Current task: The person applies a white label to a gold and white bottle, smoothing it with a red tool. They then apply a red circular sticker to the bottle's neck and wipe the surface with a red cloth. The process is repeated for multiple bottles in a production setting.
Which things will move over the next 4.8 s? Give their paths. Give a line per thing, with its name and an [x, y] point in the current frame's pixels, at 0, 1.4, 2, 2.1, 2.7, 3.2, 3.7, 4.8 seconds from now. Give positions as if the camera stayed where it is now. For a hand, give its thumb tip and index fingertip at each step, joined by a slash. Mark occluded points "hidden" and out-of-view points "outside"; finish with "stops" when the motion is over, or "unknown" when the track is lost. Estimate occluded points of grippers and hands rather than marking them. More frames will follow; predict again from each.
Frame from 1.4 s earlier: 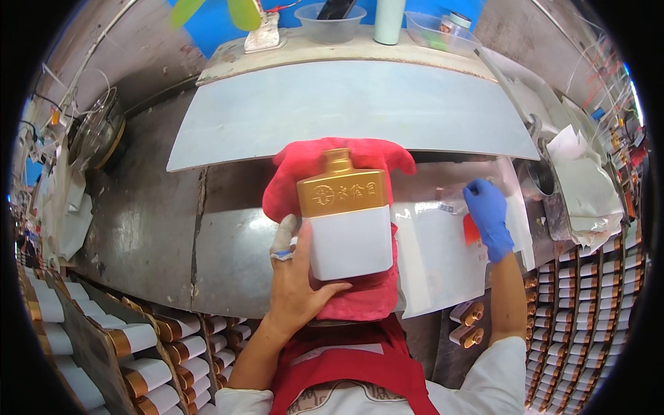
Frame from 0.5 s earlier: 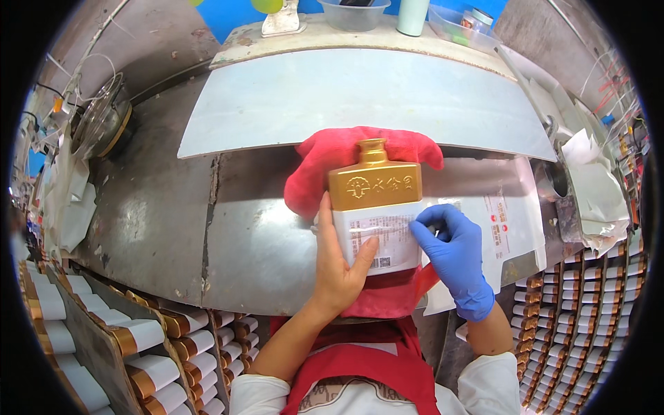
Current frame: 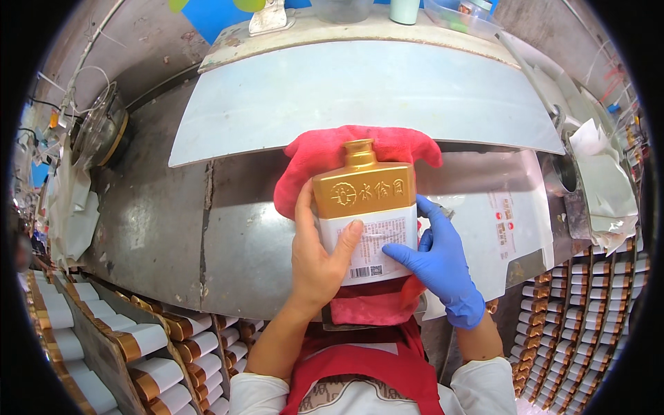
gold and white bottle: [367, 216] [366, 213] [396, 207] [397, 208] [397, 205] [365, 211] stops
text label with barcode: [373, 247] [371, 244] [381, 259] [380, 259] [379, 258] [373, 240] stops
left hand: [354, 224]/[317, 181] [352, 222]/[299, 176] [397, 175]/[392, 125] [397, 173]/[392, 123] [388, 181]/[381, 129] [347, 232]/[298, 186] [362, 246]/[308, 189] [362, 236]/[313, 183]
right hand: [387, 249]/[413, 199] [391, 223]/[398, 202] [395, 225]/[405, 203] [395, 225]/[405, 202] [390, 236]/[402, 199] [382, 252]/[401, 198] [386, 253]/[401, 198] [391, 230]/[397, 196]

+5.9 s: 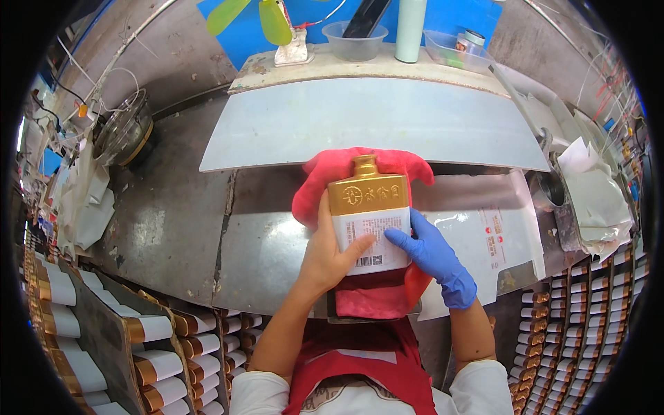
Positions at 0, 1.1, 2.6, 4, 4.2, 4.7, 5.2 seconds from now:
red squeegee: [416, 282] [417, 296] [452, 238] [355, 250] [344, 247] [388, 294] [427, 270]
left hand: [367, 232]/[329, 189] [357, 238]/[321, 194] [344, 248]/[326, 195] [339, 287]/[323, 244] [360, 279]/[334, 232] [360, 270]/[348, 240] [348, 275]/[343, 249]
right hand: [387, 233]/[392, 212] [393, 246]/[403, 215] [450, 236]/[456, 215] [361, 257]/[355, 243] [361, 266]/[345, 257] [406, 290]/[402, 287] [430, 275]/[436, 254]

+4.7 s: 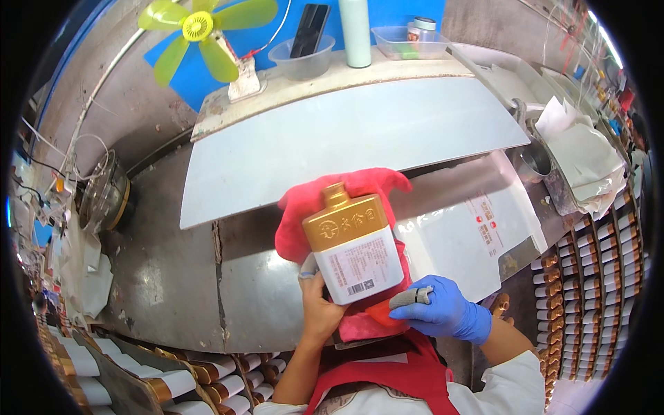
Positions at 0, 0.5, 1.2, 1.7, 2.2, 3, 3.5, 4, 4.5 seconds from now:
red squeegee: [386, 313] [422, 281] [502, 261] [499, 218] [499, 219] [481, 187] [487, 188] [496, 197] [477, 210]
decal with red round logo: [479, 217] [479, 217] [479, 217] [483, 215] [483, 214] [460, 185] stops
left hand: [358, 290]/[339, 265] [344, 301]/[332, 280] [357, 290]/[341, 257] [348, 292]/[333, 258] stops
right hand: [404, 305]/[398, 305] [425, 285]/[427, 263] [487, 232]/[492, 220] [481, 207]/[496, 176] [479, 211]/[490, 175] [460, 174]/[462, 160] [466, 178]/[466, 162] [477, 180]/[479, 161] [456, 201]/[463, 170]

